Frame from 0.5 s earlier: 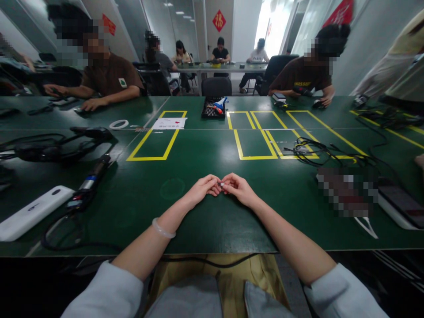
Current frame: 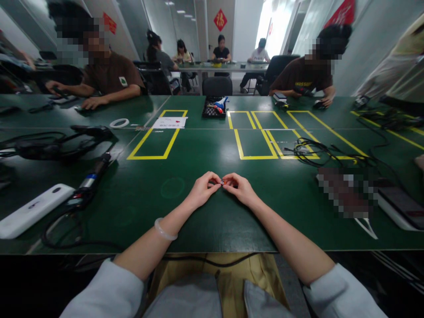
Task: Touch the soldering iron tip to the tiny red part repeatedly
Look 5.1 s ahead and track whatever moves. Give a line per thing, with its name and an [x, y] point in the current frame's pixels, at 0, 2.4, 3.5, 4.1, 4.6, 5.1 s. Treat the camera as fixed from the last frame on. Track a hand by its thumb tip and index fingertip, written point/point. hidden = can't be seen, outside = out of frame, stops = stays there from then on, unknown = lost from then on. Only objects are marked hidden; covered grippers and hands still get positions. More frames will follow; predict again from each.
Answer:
black corded soldering tool with blue label: [91, 181] [117, 172] [217, 167] [213, 165] [142, 168] [114, 166]
left hand: [221, 185]/[221, 183] [131, 189]/[120, 183] [222, 188]/[219, 169] [215, 184]/[211, 166] [145, 184]/[137, 172] [116, 183]/[103, 178]

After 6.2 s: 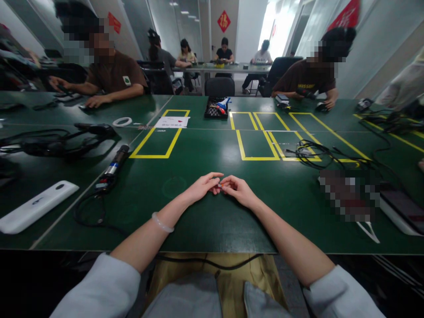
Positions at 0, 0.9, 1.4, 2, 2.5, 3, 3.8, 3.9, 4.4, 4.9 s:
black corded soldering tool with blue label: [113, 169] [113, 169] [111, 167] [163, 168] [214, 170] [216, 168] [154, 162] [139, 161] [110, 163] [104, 167]
tiny red part: [220, 185] [222, 187] [220, 187] [220, 186] [221, 184] [219, 185] hidden hidden hidden [163, 172]
left hand: [221, 180]/[224, 177] [204, 184]/[207, 175] [116, 186]/[111, 177] [170, 188]/[163, 172] [218, 194]/[215, 174] [221, 190]/[216, 172] [156, 179]/[148, 166] [141, 178]/[132, 167] [114, 179]/[100, 171] [164, 165]/[164, 166]

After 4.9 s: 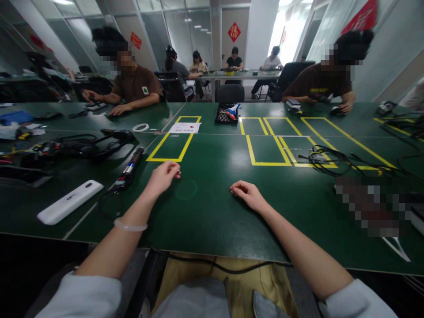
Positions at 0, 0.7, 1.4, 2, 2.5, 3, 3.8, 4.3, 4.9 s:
black corded soldering tool with blue label: [129, 169] [129, 169] [129, 169] [132, 167] [191, 170] [229, 174] [211, 170] [140, 166] [130, 164]
tiny red part: [178, 175] [232, 190] [231, 189] [230, 191] [229, 190] [230, 190] hidden hidden hidden
left hand: [179, 168]/[179, 169] [233, 188]/[231, 188] [176, 176]/[173, 166] [136, 184]/[130, 174] [195, 189]/[191, 174] [230, 198]/[228, 179] [212, 189]/[207, 172] [140, 180]/[132, 170] [131, 178]/[122, 178]

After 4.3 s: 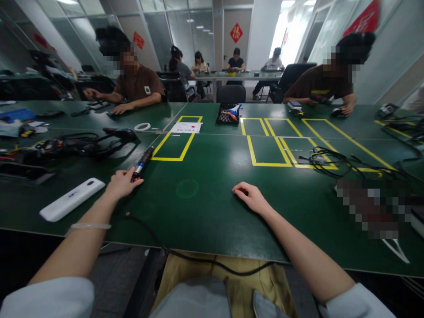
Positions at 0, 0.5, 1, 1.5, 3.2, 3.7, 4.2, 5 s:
black corded soldering tool with blue label: [142, 164] [132, 162] [130, 166] [130, 166] [140, 166] [208, 171] [221, 173] [188, 168]
left hand: [142, 178]/[134, 169] [133, 176]/[124, 176] [226, 181]/[229, 178] [233, 185]/[231, 188] [148, 184]/[141, 173] [214, 193]/[211, 175] [225, 196]/[222, 177] [190, 186]/[184, 171]

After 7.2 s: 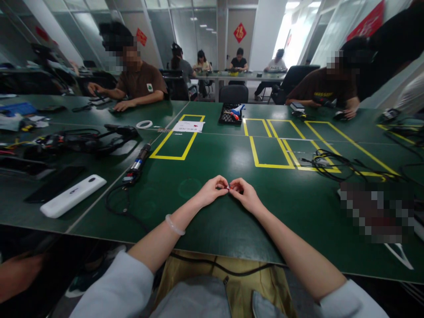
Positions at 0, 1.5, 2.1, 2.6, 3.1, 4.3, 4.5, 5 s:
black corded soldering tool with blue label: [137, 164] [153, 166] [228, 172] [231, 172] [214, 170] [141, 162] [142, 161] [142, 164]
tiny red part: [229, 188] [226, 191] [231, 188] [228, 188] hidden hidden hidden [195, 168]
left hand: [229, 192]/[228, 187] [159, 182]/[152, 174] [228, 194]/[225, 177] [232, 192]/[228, 175] [214, 187]/[209, 172] [140, 176]/[130, 168] [139, 176]/[131, 174] [194, 168]/[197, 168]

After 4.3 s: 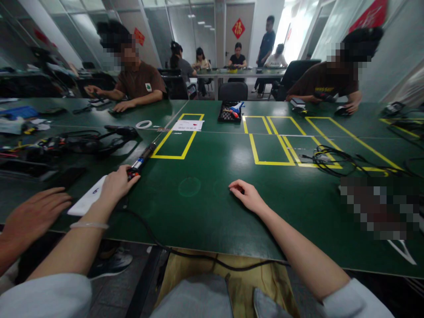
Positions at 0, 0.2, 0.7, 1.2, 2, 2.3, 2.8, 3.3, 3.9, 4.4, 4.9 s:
black corded soldering tool with blue label: [140, 162] [140, 160] [140, 164] [140, 164] [140, 164] [140, 164] [139, 164] [166, 166] [217, 172] [223, 172] [223, 170]
tiny red part: hidden hidden [193, 167] [227, 189] [228, 190] [229, 189] [226, 190] [226, 189] [229, 186] [226, 187] [223, 187]
left hand: [139, 176]/[129, 168] [138, 176]/[130, 174] [192, 167]/[196, 167] [226, 182]/[227, 186] [225, 191]/[226, 182] [176, 174]/[171, 163] [138, 180]/[134, 166] unknown

